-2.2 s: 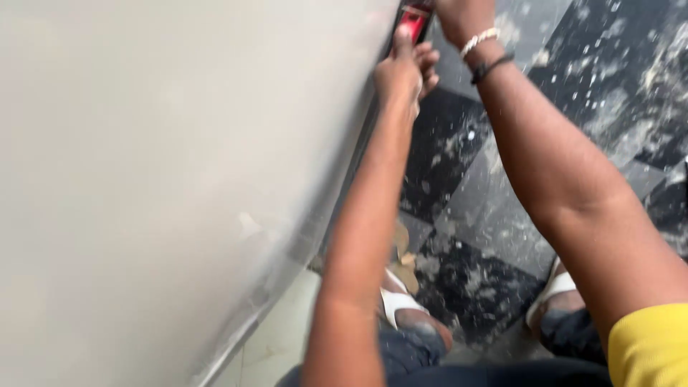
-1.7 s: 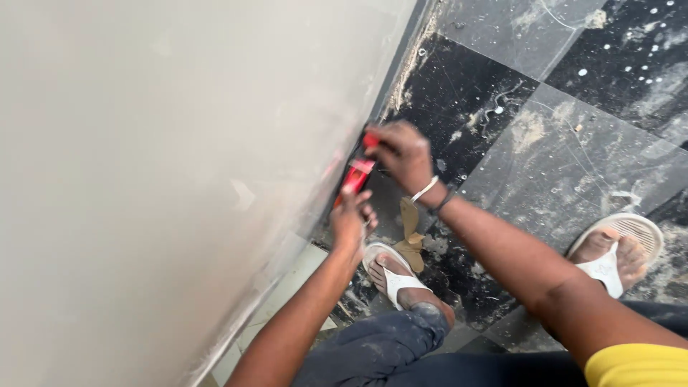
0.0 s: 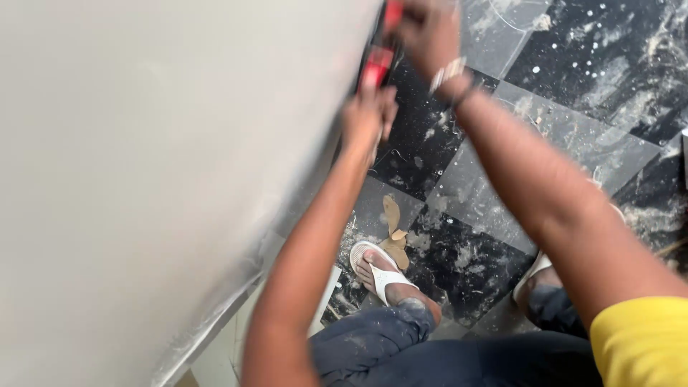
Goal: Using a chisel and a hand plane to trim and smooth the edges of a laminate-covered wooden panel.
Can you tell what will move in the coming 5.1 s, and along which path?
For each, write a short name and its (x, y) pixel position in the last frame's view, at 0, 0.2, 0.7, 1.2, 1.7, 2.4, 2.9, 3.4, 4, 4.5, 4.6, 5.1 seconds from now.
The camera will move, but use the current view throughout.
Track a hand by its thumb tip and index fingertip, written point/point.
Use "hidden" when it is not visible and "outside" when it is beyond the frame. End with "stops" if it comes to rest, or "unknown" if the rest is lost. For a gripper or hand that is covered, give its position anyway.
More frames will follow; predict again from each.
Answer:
red and black hand plane: (378, 58) (336, 176) (401, 10) (364, 86) (336, 160) (344, 105) (366, 63) (354, 67) (381, 15) (403, 39) (398, 55) (403, 103)
left hand: (365, 82)/(392, 103) (325, 194)/(348, 208) (388, 6)/(414, 30) (352, 104)/(379, 123) (327, 177)/(352, 192) (331, 116)/(353, 144) (356, 78)/(380, 96) (342, 74)/(370, 101) (363, 27)/(390, 52) (384, 66)/(409, 84) (380, 95)/(398, 111) (434, 106)/(413, 86)
right hand: (394, 38)/(397, 27) (340, 155)/(340, 138) (432, 11)/(432, 11) (367, 50)/(371, 34) (344, 138)/(342, 126) (354, 76)/(350, 64) (398, 30)/(383, 25) (367, 27)/(366, 14) (388, 2)/(390, 1) unknown

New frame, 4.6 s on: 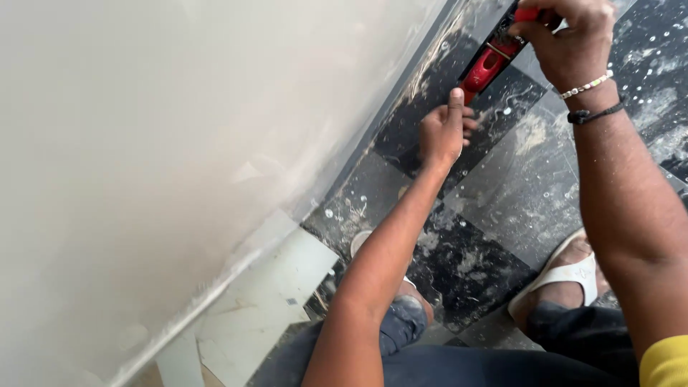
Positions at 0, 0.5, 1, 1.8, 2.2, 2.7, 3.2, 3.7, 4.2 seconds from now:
red and black hand plane: (496, 54) (493, 107) (536, 165) (528, 132) (528, 160) (521, 147) (550, 128) (589, 139) (547, 145)
left hand: (461, 94)/(467, 115) (520, 117)/(499, 91) (535, 184)/(567, 164) (551, 155)/(526, 157) (553, 172)/(520, 174) (544, 168)/(511, 167) (568, 164)/(525, 154) (478, 118)/(424, 79) (509, 188)/(478, 149)
right hand: (523, 18)/(528, 13) (500, 104)/(484, 93) (570, 98)/(539, 122) (666, 108)/(668, 80) (542, 165)/(544, 139) (548, 146)/(549, 136) (532, 141)/(558, 114) (574, 127)/(600, 100) (532, 142)/(554, 112)

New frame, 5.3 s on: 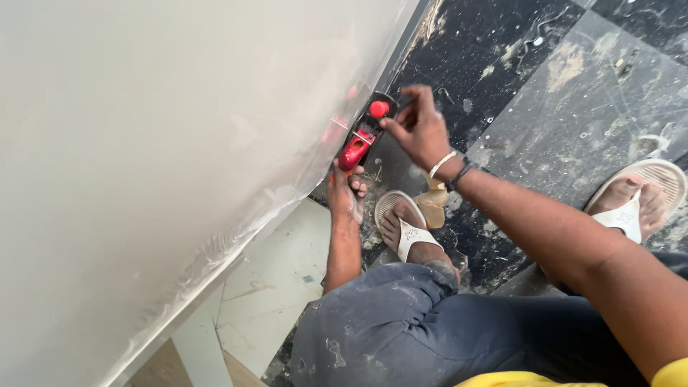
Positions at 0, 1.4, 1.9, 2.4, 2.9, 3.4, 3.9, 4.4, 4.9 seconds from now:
red and black hand plane: (363, 135) (398, 71) (353, 156) outside (358, 141) outside outside outside outside
left hand: (335, 160)/(356, 165) (373, 102)/(381, 98) (335, 177)/(341, 171) (409, 7)/(434, 21) (337, 166)/(348, 171) outside/(448, 25) outside/(422, 28) outside/(422, 18) (414, 26)/(432, 47)
right hand: (379, 124)/(400, 106) (434, 26)/(435, 24) (378, 121)/(379, 109) unknown

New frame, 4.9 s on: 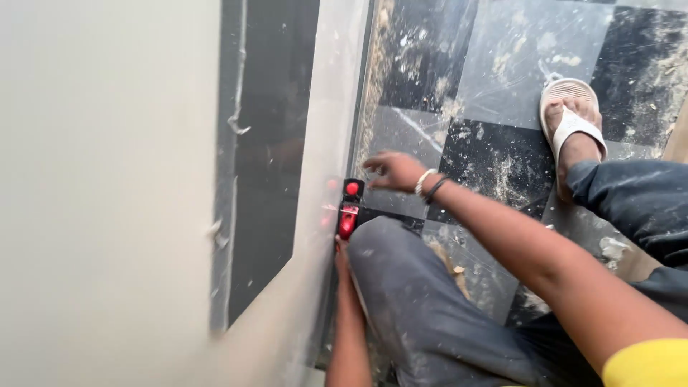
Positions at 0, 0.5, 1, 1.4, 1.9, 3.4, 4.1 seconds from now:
red and black hand plane: (349, 212) (354, 210) (353, 216) (369, 148) (380, 138) (375, 156) (404, 80)
left hand: (338, 233)/(355, 239) (345, 238)/(363, 247) (345, 242)/(351, 237) (360, 169)/(375, 168) (366, 163)/(382, 162) (368, 181)/(371, 179) (390, 103)/(398, 102)
right hand: (372, 186)/(366, 165) (357, 194)/(357, 180) (354, 202)/(352, 188) (369, 132)/(366, 115) (383, 118)/(385, 103) (383, 131)/(381, 127) (409, 57)/(409, 41)

